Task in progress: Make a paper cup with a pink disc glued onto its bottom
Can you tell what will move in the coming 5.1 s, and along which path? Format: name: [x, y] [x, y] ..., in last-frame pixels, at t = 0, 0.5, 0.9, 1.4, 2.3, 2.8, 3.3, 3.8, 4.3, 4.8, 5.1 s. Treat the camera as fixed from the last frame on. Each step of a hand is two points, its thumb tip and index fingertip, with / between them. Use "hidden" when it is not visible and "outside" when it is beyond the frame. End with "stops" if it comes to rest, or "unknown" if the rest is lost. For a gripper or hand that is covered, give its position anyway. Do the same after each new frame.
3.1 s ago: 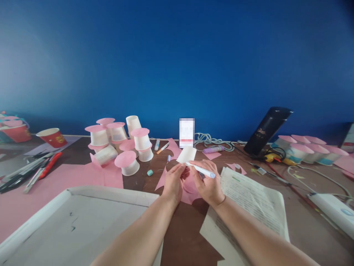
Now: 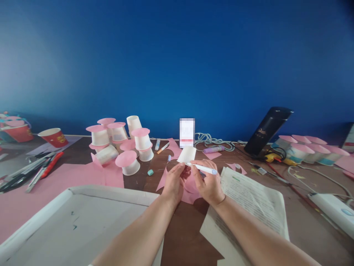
white marker with lavender end: [204, 168] [209, 165] [208, 167] [207, 166] [206, 166] [210, 166] [209, 166] [211, 166] [209, 166] [206, 166] [205, 169]
right hand: [194, 167]/[191, 164] [200, 163]/[197, 158] [198, 164]/[195, 159] [198, 164]/[195, 159] [197, 164]/[195, 159] [199, 164]/[196, 160] [197, 164]/[195, 162] [200, 163]/[197, 160] [197, 164]/[195, 161] [196, 166]/[193, 164] [195, 166]/[192, 162]

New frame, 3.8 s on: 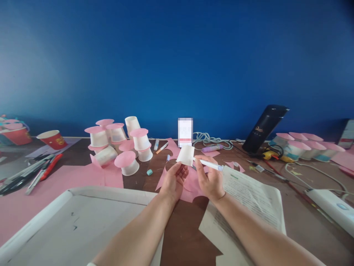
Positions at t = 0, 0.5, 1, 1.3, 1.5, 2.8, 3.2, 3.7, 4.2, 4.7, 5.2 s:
left hand: [181, 163]/[182, 163] [181, 163]/[182, 163] [181, 163]/[181, 163] [181, 163]/[182, 163] [181, 163]/[182, 163] [182, 163]/[182, 163] [183, 163]/[184, 163] [186, 163]/[186, 164] stops

